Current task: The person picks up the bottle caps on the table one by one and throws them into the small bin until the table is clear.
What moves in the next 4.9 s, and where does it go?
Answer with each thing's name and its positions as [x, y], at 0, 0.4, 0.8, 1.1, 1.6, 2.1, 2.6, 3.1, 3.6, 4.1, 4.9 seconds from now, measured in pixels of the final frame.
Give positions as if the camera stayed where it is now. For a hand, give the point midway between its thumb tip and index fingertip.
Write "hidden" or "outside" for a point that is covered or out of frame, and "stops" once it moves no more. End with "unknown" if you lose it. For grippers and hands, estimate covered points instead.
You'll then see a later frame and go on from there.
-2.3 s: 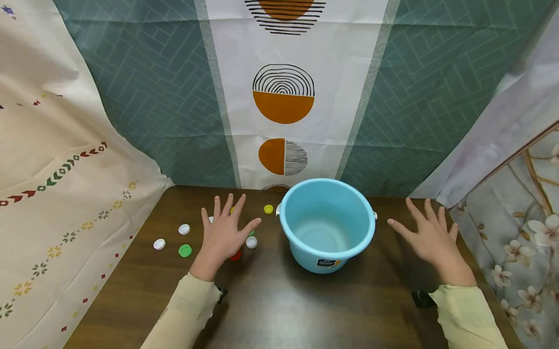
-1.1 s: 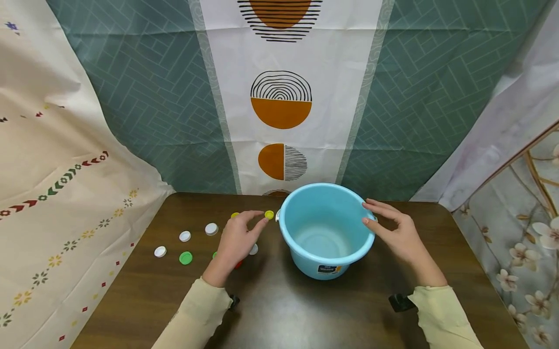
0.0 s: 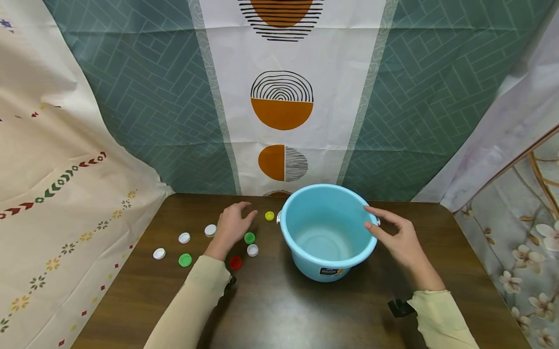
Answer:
yellow bottle cap: [269, 215] [269, 215] [269, 215] [269, 215] [269, 215] [270, 215] [269, 215] [260, 212] [250, 197] [251, 184] [284, 178]
left hand: [251, 208] [261, 211] [263, 213] [267, 214] [269, 215] [269, 215] [268, 215] [258, 212] [248, 198] [249, 185] [283, 179]

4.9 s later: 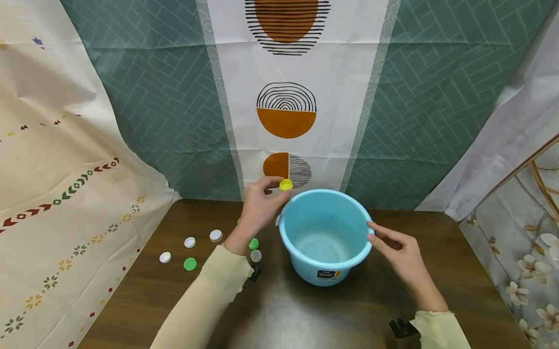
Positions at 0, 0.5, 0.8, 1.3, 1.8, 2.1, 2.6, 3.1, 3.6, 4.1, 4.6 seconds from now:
yellow bottle cap: [286, 184] [310, 194] [319, 197] [325, 203] [327, 204] [315, 252] [315, 252] hidden hidden hidden hidden
left hand: [286, 186] [310, 195] [319, 199] [325, 205] [328, 206] [326, 204] [319, 198] [290, 185] [253, 189] [241, 217] [246, 238]

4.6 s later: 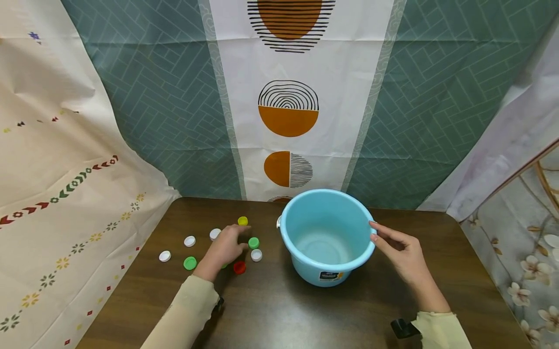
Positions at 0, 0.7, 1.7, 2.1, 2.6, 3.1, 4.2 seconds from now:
green bottle cap: [253, 242] [255, 241] [253, 230] [249, 221] [248, 207] [248, 202] [289, 192]
left hand: [246, 237] [251, 241] [249, 233] [246, 222] [246, 209] [247, 202] [287, 191]

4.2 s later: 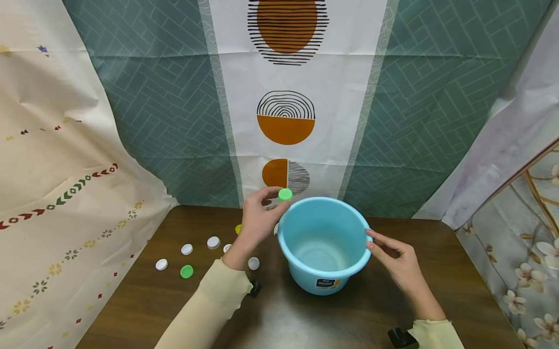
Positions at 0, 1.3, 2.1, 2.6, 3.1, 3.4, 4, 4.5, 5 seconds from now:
green bottle cap: [286, 195] [321, 202] [303, 243] stops
left hand: [284, 197] [321, 206] [322, 206] [322, 206] [309, 199] [294, 195] [260, 206] [248, 227] [257, 252]

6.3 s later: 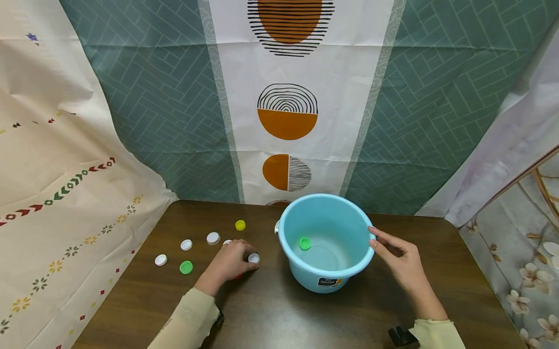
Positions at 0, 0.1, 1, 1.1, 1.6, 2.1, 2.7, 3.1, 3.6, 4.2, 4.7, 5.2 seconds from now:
white bottle cap: [253, 258] [253, 258] [252, 237] [252, 233] [252, 216] [252, 207] [265, 198] [283, 192] [301, 191] [317, 197] [324, 199] [324, 223]
left hand: [254, 260] [254, 261] [251, 239] [251, 234] [253, 216] [252, 208] [265, 199] [283, 194] [301, 192] [318, 199] [324, 203] [326, 200]

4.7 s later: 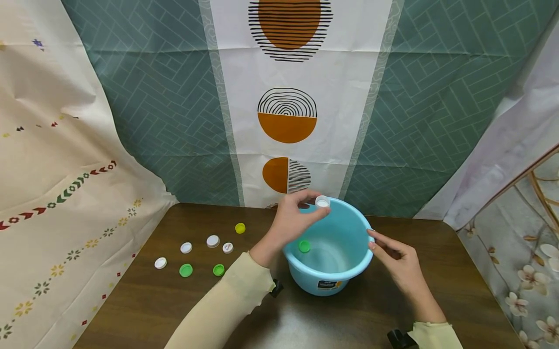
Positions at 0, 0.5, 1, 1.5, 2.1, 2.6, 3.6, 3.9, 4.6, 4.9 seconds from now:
white bottle cap: [323, 202] [323, 225] [336, 254] stops
left hand: [323, 205] [326, 202] [324, 200] [319, 200] [294, 193] [256, 202] [226, 238] [225, 241] [226, 249] [226, 250]

